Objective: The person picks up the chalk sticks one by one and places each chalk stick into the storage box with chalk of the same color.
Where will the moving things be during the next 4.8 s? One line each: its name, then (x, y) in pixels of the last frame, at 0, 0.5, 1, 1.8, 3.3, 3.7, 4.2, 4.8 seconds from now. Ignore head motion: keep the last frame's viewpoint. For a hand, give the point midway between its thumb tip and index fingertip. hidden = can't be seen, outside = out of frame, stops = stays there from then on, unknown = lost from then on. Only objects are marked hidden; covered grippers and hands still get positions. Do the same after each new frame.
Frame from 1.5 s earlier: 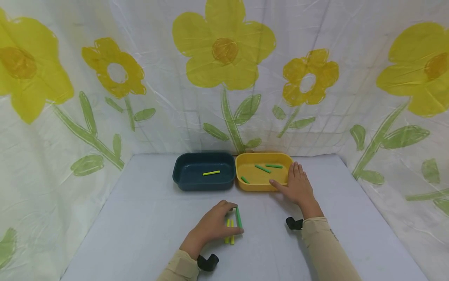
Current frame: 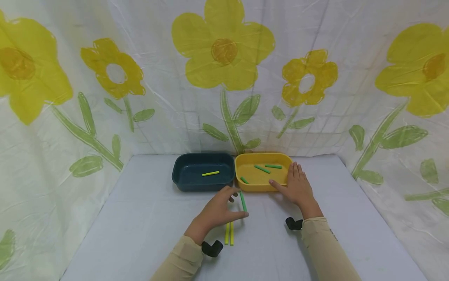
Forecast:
green chalk stick: (243, 202) (245, 198) (248, 194) (248, 186) (249, 176) (250, 175) (248, 173) (247, 179)
left hand: (243, 203) (245, 199) (247, 196) (247, 188) (248, 177) (248, 175) (247, 173) (242, 173)

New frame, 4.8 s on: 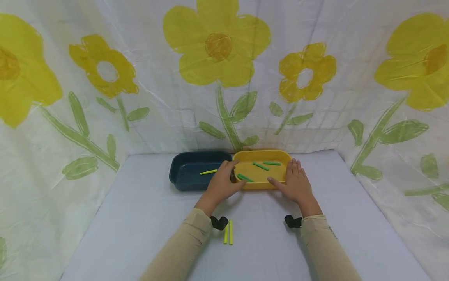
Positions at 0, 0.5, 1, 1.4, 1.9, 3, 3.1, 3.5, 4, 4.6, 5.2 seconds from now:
left hand: (240, 171) (223, 174) (206, 172) (189, 167) (180, 170) (181, 172) unknown

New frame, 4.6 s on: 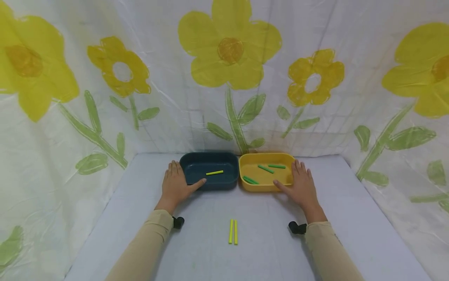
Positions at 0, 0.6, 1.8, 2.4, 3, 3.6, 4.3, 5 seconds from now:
yellow chalk stick: (236, 232) (236, 232) (236, 232) (236, 231) (234, 230) (230, 210) (230, 181) (232, 175)
right hand: (281, 172) (256, 195) (233, 230) (232, 233) (230, 232) (226, 212) (227, 183) (228, 176)

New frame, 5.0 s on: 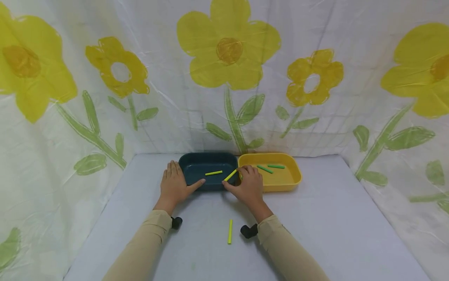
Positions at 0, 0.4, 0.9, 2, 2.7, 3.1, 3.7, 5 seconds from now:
yellow chalk stick: (231, 176) (231, 175) (215, 168) stops
yellow chalk stick: (230, 232) (230, 232) (230, 232) (230, 232) (230, 231) (230, 230) (230, 227) (230, 216)
right hand: (227, 177) (227, 177) (228, 180) (220, 218) (224, 233) (225, 233) (225, 229) (225, 215)

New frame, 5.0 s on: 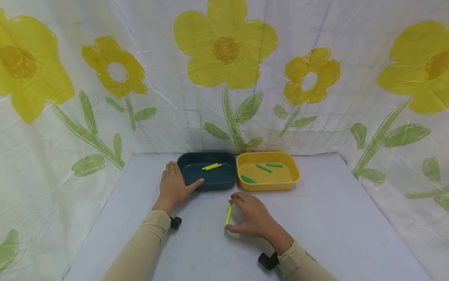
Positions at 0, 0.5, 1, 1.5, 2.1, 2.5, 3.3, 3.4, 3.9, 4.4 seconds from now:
yellow chalk stick: (229, 215) (228, 206) (227, 197) (231, 188) (232, 181) (231, 179) (231, 177) (231, 177) (229, 178) (216, 169)
right hand: (224, 215) (224, 207) (224, 198) (226, 188) (228, 181) (228, 179) stops

